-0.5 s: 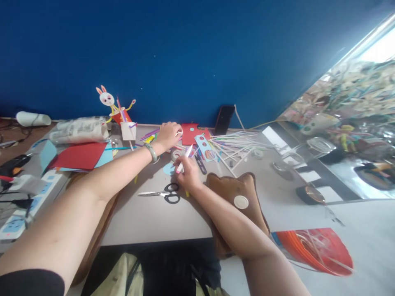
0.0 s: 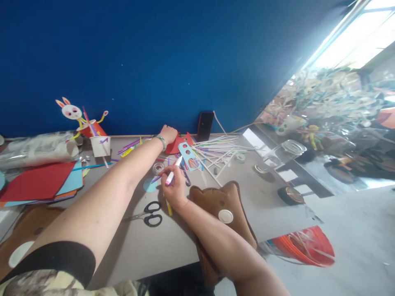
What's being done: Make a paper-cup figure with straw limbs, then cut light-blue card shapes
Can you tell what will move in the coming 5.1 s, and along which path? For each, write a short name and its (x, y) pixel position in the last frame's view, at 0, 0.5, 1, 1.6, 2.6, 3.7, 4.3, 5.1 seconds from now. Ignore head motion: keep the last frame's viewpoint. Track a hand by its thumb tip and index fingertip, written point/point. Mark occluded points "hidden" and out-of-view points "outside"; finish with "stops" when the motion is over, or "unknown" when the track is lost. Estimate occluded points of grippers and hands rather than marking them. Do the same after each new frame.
white marker with pink end: (174, 170) (173, 169) (163, 172) (155, 180) (156, 183) (143, 186) (144, 185) (150, 183)
small light-blue card cutout: (150, 185) (150, 185) (150, 185) (148, 185) (141, 193) stops
left hand: (173, 137)/(174, 138) (172, 127)/(171, 130) (131, 194)/(132, 195) (137, 190)/(141, 186) (131, 216)/(134, 219) (108, 222)/(116, 219) (123, 198)/(125, 198) (129, 215)/(129, 212)
right hand: (166, 176)/(164, 174) (165, 177)/(163, 173) (159, 183)/(154, 178) (149, 192)/(146, 188) (148, 188)/(149, 187) (135, 193)/(138, 191) (137, 193)/(141, 190) (143, 191)/(145, 188)

